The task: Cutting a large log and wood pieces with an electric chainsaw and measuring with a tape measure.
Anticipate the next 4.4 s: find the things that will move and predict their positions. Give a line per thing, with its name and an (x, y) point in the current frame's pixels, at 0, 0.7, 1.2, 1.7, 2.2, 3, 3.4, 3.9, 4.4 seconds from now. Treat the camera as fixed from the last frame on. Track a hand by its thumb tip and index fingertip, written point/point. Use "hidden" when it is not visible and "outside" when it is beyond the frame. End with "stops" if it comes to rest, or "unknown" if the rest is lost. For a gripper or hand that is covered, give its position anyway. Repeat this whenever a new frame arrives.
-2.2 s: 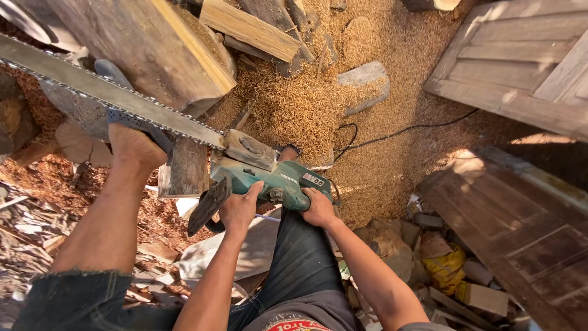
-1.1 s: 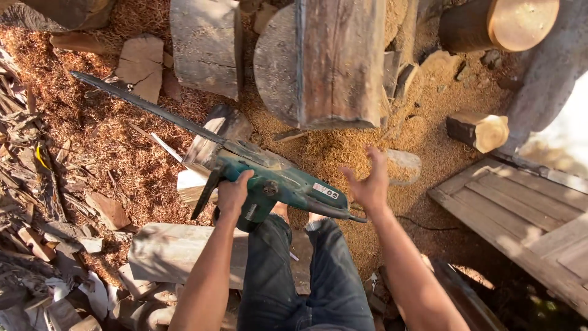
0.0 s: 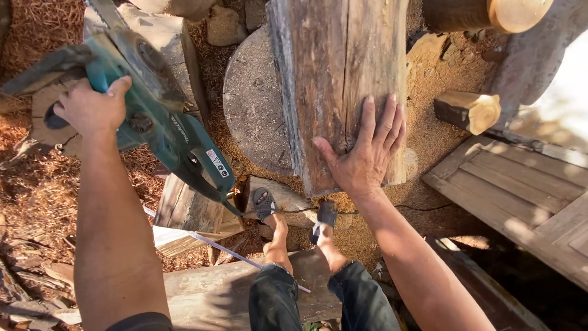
teal electric chainsaw: (140, 99) (147, 120) stops
large partly squared log: (342, 83) (367, 111) (367, 154) (363, 202) (332, 235) (310, 241) (318, 252) stops
left hand: (126, 83)/(105, 98) (330, 171)/(278, 147) (334, 213)/(292, 174) (282, 218)/(271, 176) (222, 223)/(238, 187) (225, 232)/(228, 192) (237, 241)/(240, 205) (238, 242)/(236, 207) (235, 239)/(239, 203)
right hand: (316, 140)/(374, 99) (361, 152)/(398, 119) (378, 161)/(364, 152) (366, 195)/(364, 178) (364, 229)/(384, 212) (356, 224)/(376, 210) (357, 236)/(379, 213) (361, 245)/(380, 219) (353, 250)/(377, 216)

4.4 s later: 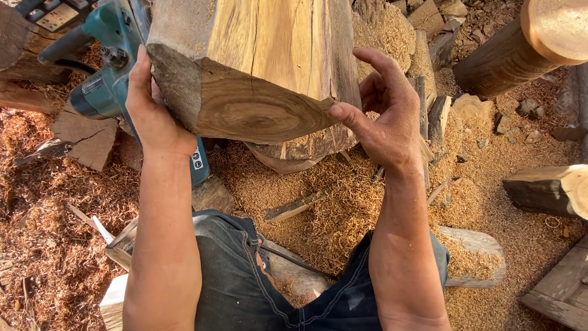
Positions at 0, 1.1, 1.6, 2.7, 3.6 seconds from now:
large partly squared log: (253, 53) (315, 56) (344, 56) (372, 27) (344, 57)
left hand: (136, 59)/(164, 36) (273, 113)/(227, 41) (264, 69)/(256, 63) (432, 87)/(392, 44) (284, 67)/(269, 29)
right hand: (329, 114)/(358, 54) (376, 115)/(370, 90) (423, 69)/(399, 54) (442, 58)/(439, 26) (445, 57)/(416, 51)

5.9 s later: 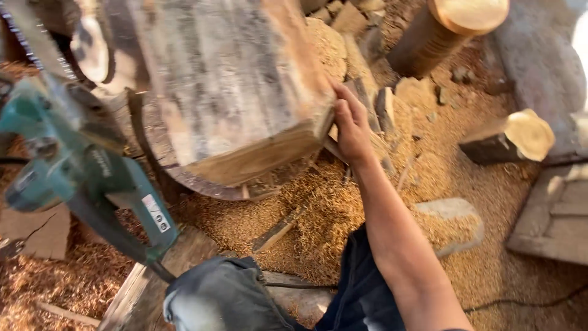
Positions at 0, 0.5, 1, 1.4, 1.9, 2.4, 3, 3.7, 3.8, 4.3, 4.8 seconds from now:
large partly squared log: (234, 78) (234, 86) (234, 133) stops
white tape measure: hidden (186, 187) (197, 184) (221, 174) (205, 169) (234, 162) (242, 179) (216, 191) (198, 206) (228, 193) (201, 214)
left hand: (91, 245)/(82, 245) (73, 229)/(50, 238) (157, 191)/(149, 183) (189, 178)/(187, 179) (122, 196)/(117, 183) (151, 188)/(145, 145) (160, 166)/(158, 151) (142, 198)/(137, 190) (110, 221)/(107, 214) (160, 208)/(156, 212) (175, 208)/(177, 202)
right hand: (341, 99)/(330, 81) (328, 141)/(318, 79) (323, 132)/(321, 89) (313, 137)/(314, 91) (292, 160)/(315, 75) (269, 194)/(266, 172) (255, 203)/(256, 180) (277, 185)/(272, 177) (304, 163)/(298, 163) (307, 161)/(297, 153) (323, 153)/(321, 151)

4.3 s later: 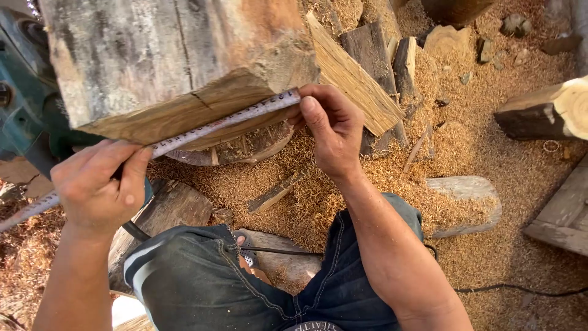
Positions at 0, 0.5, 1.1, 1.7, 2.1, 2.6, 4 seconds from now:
white tape measure: (198, 133) (197, 141) (196, 129) (191, 127) (181, 122) (181, 115) (184, 116)
left hand: (143, 146)/(138, 150) (153, 147)/(155, 141) (146, 139)/(140, 135) (138, 134)/(130, 126) (128, 133)/(120, 128) (117, 127)/(108, 122) (124, 130)/(116, 120)
right hand: (307, 105)/(297, 95) (328, 96)/(325, 93) (328, 70)/(321, 73) (310, 41)/(316, 42) (322, 59)/(319, 54) (326, 71)/(321, 65) (344, 68)/(349, 47)

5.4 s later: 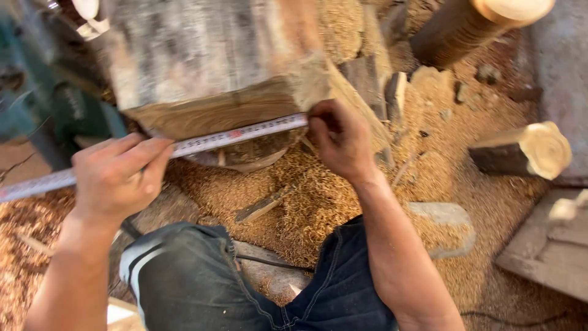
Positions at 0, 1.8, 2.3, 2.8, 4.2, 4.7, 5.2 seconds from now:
teal electric chainsaw: (39, 83) (39, 83) (39, 83) (39, 83) (201, 177) (378, 123) (369, 98)
white tape measure: (211, 142) (74, 300) outside hidden hidden hidden hidden
left hand: (170, 145)/(166, 143) (74, 312)/(76, 318) outside (44, 257)/(25, 268) (115, 126)/(117, 156) (552, 23)/(365, 129) (473, 14)/(352, 67)

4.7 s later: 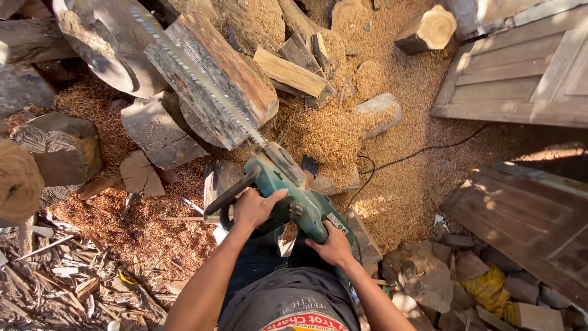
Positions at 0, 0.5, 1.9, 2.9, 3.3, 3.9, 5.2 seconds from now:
teal electric chainsaw: (280, 188) (281, 168) (282, 169) (279, 165) stops
left hand: (284, 194)/(271, 205) (287, 163)/(267, 176) (285, 161)/(265, 174) (283, 162)/(265, 175) (270, 175)/(264, 172) (266, 174)/(264, 174) (266, 170)/(261, 169)
right hand: (305, 243)/(317, 223) (304, 219)/(314, 206) (309, 218)/(314, 209) (310, 220)/(312, 209) (313, 218)/(314, 209) stops

